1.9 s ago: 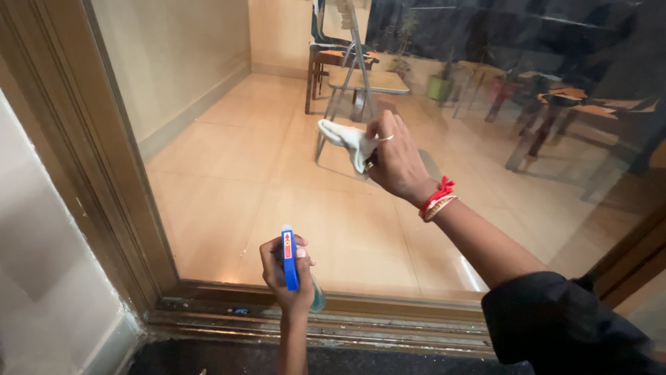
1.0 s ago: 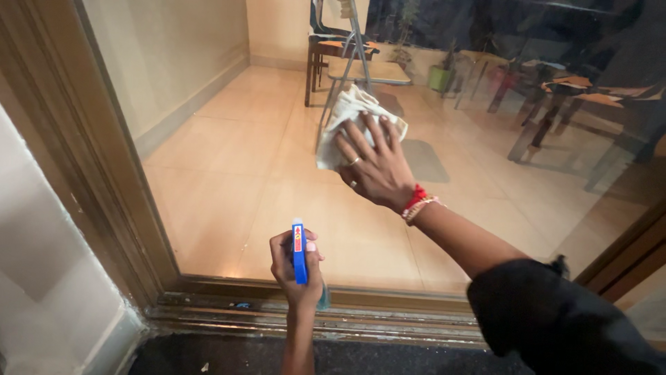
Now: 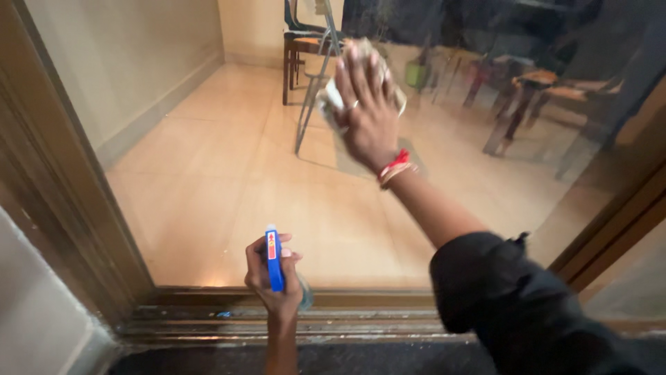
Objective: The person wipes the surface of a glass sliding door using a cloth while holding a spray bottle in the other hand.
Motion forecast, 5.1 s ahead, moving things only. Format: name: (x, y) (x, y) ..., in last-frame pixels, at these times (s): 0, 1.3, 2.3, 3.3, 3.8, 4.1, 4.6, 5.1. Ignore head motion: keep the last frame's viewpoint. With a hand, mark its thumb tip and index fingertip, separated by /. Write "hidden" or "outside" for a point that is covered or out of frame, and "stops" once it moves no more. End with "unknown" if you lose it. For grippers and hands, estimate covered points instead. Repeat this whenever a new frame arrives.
white cleaning cloth: (360, 92) (329, 106) (315, 112) (299, 145) (312, 127) (313, 127) (281, 157) (248, 125)
blue spray bottle: (278, 266) (278, 256) (256, 264) (259, 261) (267, 258) (268, 262) (270, 262) (265, 267)
left hand: (282, 249)/(275, 238) (284, 234)/(272, 228) (262, 243)/(247, 236) (265, 238)/(250, 233) (279, 234)/(267, 230) (280, 235)/(274, 242) (280, 239)/(269, 234) (273, 244)/(262, 239)
right hand: (327, 108)/(336, 65) (311, 132)/(300, 98) (298, 148)/(282, 103) (303, 174)/(279, 151) (298, 153)/(281, 129) (299, 154)/(283, 131) (277, 191)/(257, 162) (246, 160)/(219, 136)

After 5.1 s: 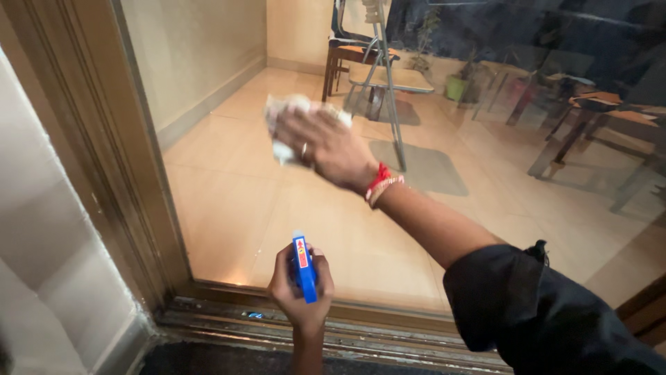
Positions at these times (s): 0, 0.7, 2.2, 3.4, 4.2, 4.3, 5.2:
white cleaning cloth: (302, 126) (341, 150) (427, 146) (424, 164) (412, 171) (413, 170) (419, 179)
blue spray bottle: (305, 273) (313, 271) (348, 268) (353, 269) (348, 269) stops
left hand: (315, 250)/(304, 243) (324, 252)/(315, 243) (360, 252)/(353, 241) (364, 253)/(357, 241) (360, 253)/(353, 242) stops
right hand: (295, 161)/(272, 134) (337, 183)/(320, 162) (411, 175)/(399, 150) (403, 199)/(399, 158) (382, 208)/(391, 161) (385, 204)/(390, 161) (394, 209)/(405, 168)

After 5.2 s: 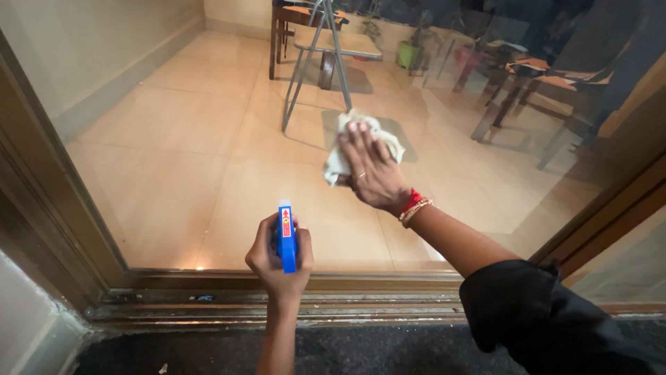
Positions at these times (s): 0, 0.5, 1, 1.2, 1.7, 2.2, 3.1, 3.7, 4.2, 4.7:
white cleaning cloth: (360, 147) (369, 143) (367, 146) (367, 147) (359, 164) (376, 156) (371, 151) (341, 180) (368, 139) (352, 199)
blue spray bottle: (286, 242) (312, 245) (315, 250) (311, 247) (310, 245) (308, 247) (311, 243) stops
left hand: (299, 226)/(291, 216) (324, 233)/(320, 225) (329, 234)/(324, 231) (321, 234)/(315, 226) (320, 233)/(314, 224) (317, 232)/(311, 223) (323, 229)/(315, 219) stops
right hand: (337, 179)/(346, 136) (342, 173)/(360, 131) (340, 174)/(358, 134) (340, 176)/(355, 136) (345, 193)/(333, 167) (351, 179)/(350, 150) (356, 183)/(345, 151) (341, 205)/(316, 184) (349, 166)/(340, 134) (353, 224)/(328, 207)

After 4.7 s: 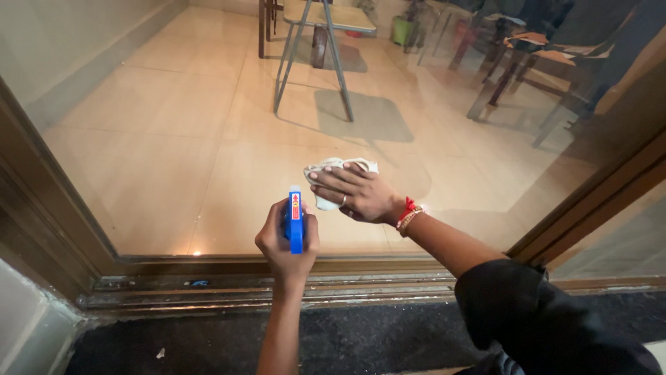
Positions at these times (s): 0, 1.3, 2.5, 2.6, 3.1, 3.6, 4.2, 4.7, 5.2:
white cleaning cloth: (338, 180) (352, 152) (343, 178) (344, 176) (397, 125) (397, 124) (382, 115) (380, 119) (380, 121)
right hand: (341, 205)/(314, 189) (340, 181)/(323, 153) (342, 204)/(317, 180) (344, 200)/(320, 179) (378, 145)/(381, 115) (377, 148)/(379, 116) (365, 138)/(353, 112) (364, 142)/(351, 116) (366, 143)/(350, 117)

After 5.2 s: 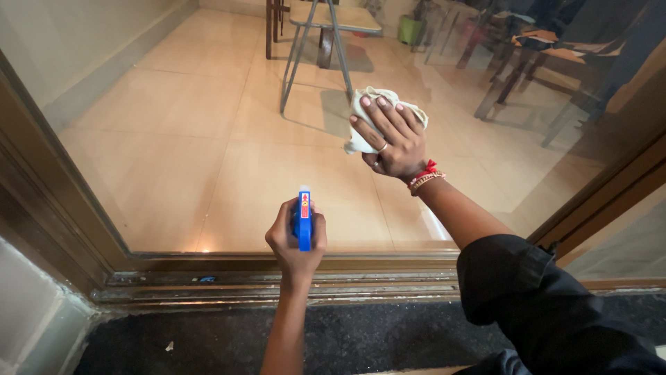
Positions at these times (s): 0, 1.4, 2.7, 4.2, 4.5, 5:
white cleaning cloth: (383, 120) (381, 120) (368, 167) (399, 95) (372, 109) (397, 87)
blue spray bottle: (304, 223) (308, 223) (301, 212) (303, 219) (291, 199) (297, 202)
left hand: (314, 211)/(308, 199) (319, 210)/(311, 201) (311, 196)/(303, 188) (308, 202)/(304, 192) (303, 189)/(300, 178) (308, 191)/(304, 181)
right hand: (369, 142)/(354, 116) (365, 140)/(352, 114) (368, 178)/(363, 138) (369, 126)/(362, 88) (355, 145)/(343, 116) (372, 118)/(364, 76)

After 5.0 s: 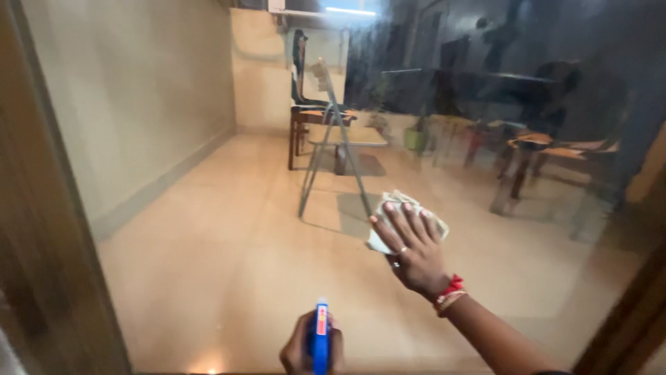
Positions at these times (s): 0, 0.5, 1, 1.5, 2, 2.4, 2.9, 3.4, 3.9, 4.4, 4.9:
white cleaning cloth: (406, 222) (402, 233) (389, 254) (403, 247) (411, 239) (400, 267) (403, 266) (407, 269) (406, 269) (406, 270) (398, 279)
blue spray bottle: (321, 339) (322, 347) (322, 345) (328, 353) (330, 350) (334, 356) (334, 354) stops
left hand: (331, 325)/(327, 315) (334, 330)/(327, 322) (336, 328)/(330, 318) (340, 337)/(334, 326) (341, 336)/(336, 325) (343, 338)/(338, 327) (348, 337)/(343, 327) stops
right hand: (387, 248)/(376, 215) (386, 262)/(373, 231) (379, 284)/(361, 256) (389, 274)/(373, 246) (394, 268)/(381, 237) (390, 295)/(369, 270) (393, 299)/(374, 270) (394, 299)/(376, 270) (393, 299)/(375, 270) (392, 301)/(376, 271) (393, 307)/(370, 282)

